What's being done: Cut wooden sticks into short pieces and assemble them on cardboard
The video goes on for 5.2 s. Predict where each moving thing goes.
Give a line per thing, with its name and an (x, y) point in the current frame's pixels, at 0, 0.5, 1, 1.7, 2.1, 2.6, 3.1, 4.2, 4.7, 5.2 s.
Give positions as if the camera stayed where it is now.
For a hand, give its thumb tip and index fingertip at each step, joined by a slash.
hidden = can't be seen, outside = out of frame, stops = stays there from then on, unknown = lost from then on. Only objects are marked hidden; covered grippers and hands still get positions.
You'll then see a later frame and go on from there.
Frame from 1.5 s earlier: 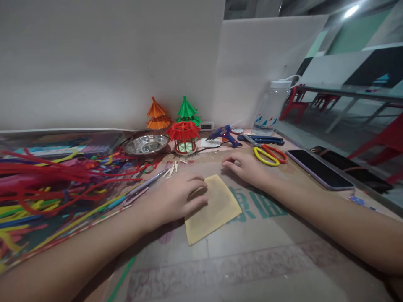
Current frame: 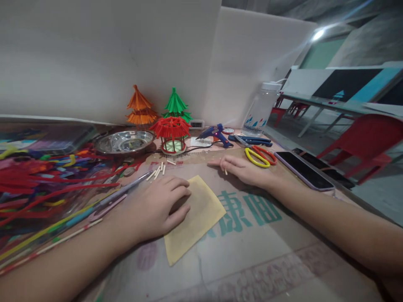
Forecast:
short wooden stick: (225, 171) (263, 212) (251, 197) (213, 187) (205, 195) hidden hidden (204, 191) (201, 197) (199, 199)
yellow sandpaper sheet: (192, 216) (192, 216) (192, 216) (192, 216) (196, 223) stops
left hand: (189, 207)/(191, 199) (187, 204)/(189, 198) (174, 197)/(179, 194) (194, 209)/(199, 199) (193, 210)/(197, 201) (193, 209)/(197, 202) (193, 210)/(197, 203) (194, 208)/(198, 203) (197, 197)/(196, 199) (199, 200)/(199, 200)
right hand: (221, 163)/(222, 172) (246, 184)/(254, 200) (239, 188)/(247, 205) (209, 179)/(213, 186) (204, 190)/(206, 193) (203, 195)/(206, 199) (202, 198)/(206, 201) (204, 190)/(206, 191) (201, 198)/(201, 200) (198, 205)/(197, 213)

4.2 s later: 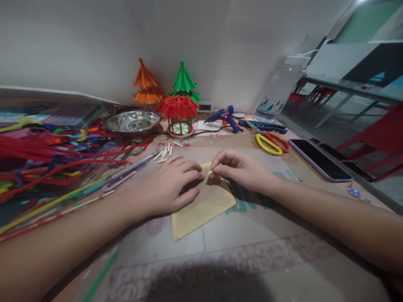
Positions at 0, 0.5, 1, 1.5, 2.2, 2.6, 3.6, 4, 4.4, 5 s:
short wooden stick: (210, 172) (207, 176) (205, 178) (209, 177) (211, 179) (212, 180) (214, 181) (217, 180) (215, 187) (213, 187)
left hand: (200, 188)/(204, 183) (203, 176)/(202, 178) (205, 179)/(205, 179) (207, 182)/(206, 185) (206, 181)/(209, 178) (204, 180)/(207, 180) (203, 192)/(204, 177) stops
right hand: (210, 171)/(212, 172) (207, 176)/(207, 180) (204, 183)/(202, 191) (210, 171)/(210, 174) (203, 187)/(207, 201) (204, 183)/(205, 187) (207, 190)/(214, 187) (208, 189)/(214, 189) (208, 189)/(214, 191) (208, 192)/(214, 193)

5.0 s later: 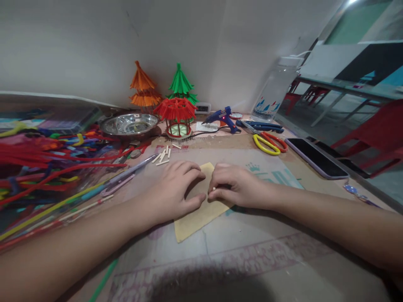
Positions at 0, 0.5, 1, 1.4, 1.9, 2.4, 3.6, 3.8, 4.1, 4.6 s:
short wooden stick: (213, 189) hidden hidden hidden (209, 190) (206, 178) (205, 179) (206, 177) (206, 177) (206, 180)
left hand: (204, 196)/(204, 181) (207, 200)/(207, 180) (205, 196)/(203, 182) (204, 195)/(202, 183) (204, 196)/(202, 183) (206, 182)/(202, 183) (203, 179)/(201, 182) stops
right hand: (209, 194)/(215, 195) (212, 183)/(215, 189) (208, 185)/(213, 190) (208, 186)/(212, 189) (207, 190)/(210, 194) (207, 181)/(208, 177) (207, 179)/(204, 182) (209, 177)/(205, 182) (208, 177)/(207, 182) (207, 180)/(204, 186)

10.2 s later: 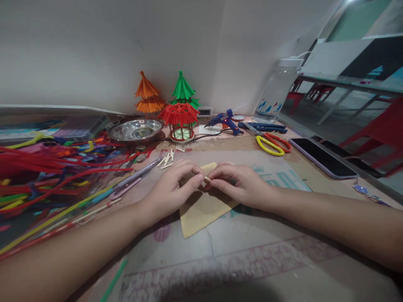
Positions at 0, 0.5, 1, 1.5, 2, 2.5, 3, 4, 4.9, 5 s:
short wooden stick: (207, 179) (207, 180) (208, 181) (208, 182) (207, 182) (209, 181) (208, 185) (219, 167) stops
left hand: (203, 176)/(203, 184) (206, 178)/(203, 187) (208, 179)/(203, 186) (207, 179)/(203, 185) (208, 182)/(203, 186) (209, 180)/(204, 184) (206, 181)/(207, 187) (206, 189)/(207, 180) (212, 207)/(210, 179) (212, 207)/(210, 179)
right hand: (210, 182)/(207, 186) (210, 182)/(208, 189) (208, 183)/(207, 188) (209, 183)/(206, 188) (210, 183)/(207, 187) (211, 180)/(209, 185) (213, 182)/(205, 184) (219, 163)/(219, 169) (217, 201)/(220, 205) (218, 200)/(220, 204)

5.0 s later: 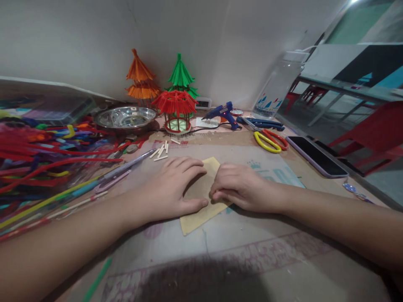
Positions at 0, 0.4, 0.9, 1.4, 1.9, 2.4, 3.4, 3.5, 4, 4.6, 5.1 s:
short wooden stick: (218, 164) (218, 165) (214, 169) (216, 170) (218, 169) (217, 169) (212, 170) (216, 168) (214, 167) (216, 167) (211, 169)
yellow sandpaper sheet: (203, 195) (211, 203) stops
left hand: (207, 203)/(206, 174) (208, 210)/(213, 183) (208, 208)/(211, 184) stops
right hand: (214, 196)/(216, 200) (219, 160)/(218, 166) (215, 166)/(215, 171) (216, 165)/(216, 170) (215, 166)/(215, 170) stops

